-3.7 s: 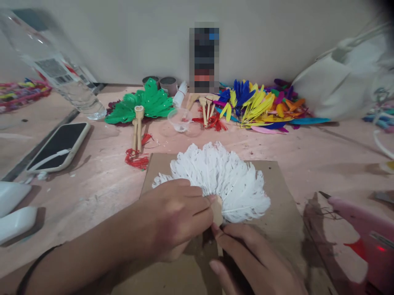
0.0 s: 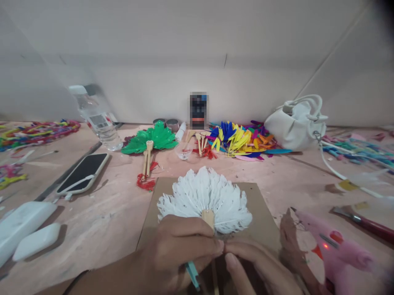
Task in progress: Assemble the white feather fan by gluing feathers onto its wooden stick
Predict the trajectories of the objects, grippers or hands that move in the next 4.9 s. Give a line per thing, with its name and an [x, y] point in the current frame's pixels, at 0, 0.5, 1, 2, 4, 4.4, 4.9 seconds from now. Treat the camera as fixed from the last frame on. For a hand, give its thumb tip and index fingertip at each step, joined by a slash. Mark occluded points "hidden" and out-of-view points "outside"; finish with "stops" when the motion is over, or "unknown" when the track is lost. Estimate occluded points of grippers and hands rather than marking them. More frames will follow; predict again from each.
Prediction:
teal-handled metal tweezers: [193, 273] [197, 279] [197, 259] [200, 289] outside [191, 264] [192, 261]
left hand: [217, 252]/[228, 252] [222, 260]/[230, 259] [222, 254]/[228, 259] [222, 262]/[227, 264] [225, 271]/[229, 279] [221, 264]/[230, 271] [221, 259]/[229, 263]

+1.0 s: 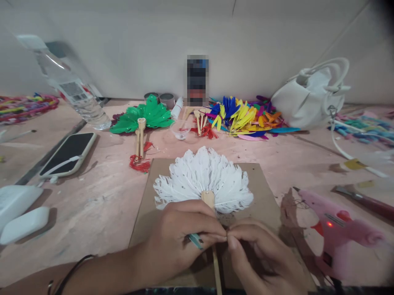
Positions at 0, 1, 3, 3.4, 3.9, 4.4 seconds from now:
teal-handled metal tweezers: [195, 240] [198, 272] [189, 281] [188, 246] [189, 243] [184, 221]
left hand: [222, 235]/[228, 240] [223, 245]/[227, 246] [226, 254]/[230, 263] [221, 246]/[231, 252] [220, 240]/[229, 244] [209, 211]/[207, 231]
right hand: [232, 236]/[229, 243] [235, 238]/[232, 249] [233, 249]/[233, 256] [235, 238]/[228, 243] [233, 235]/[230, 247] [279, 239]/[277, 245]

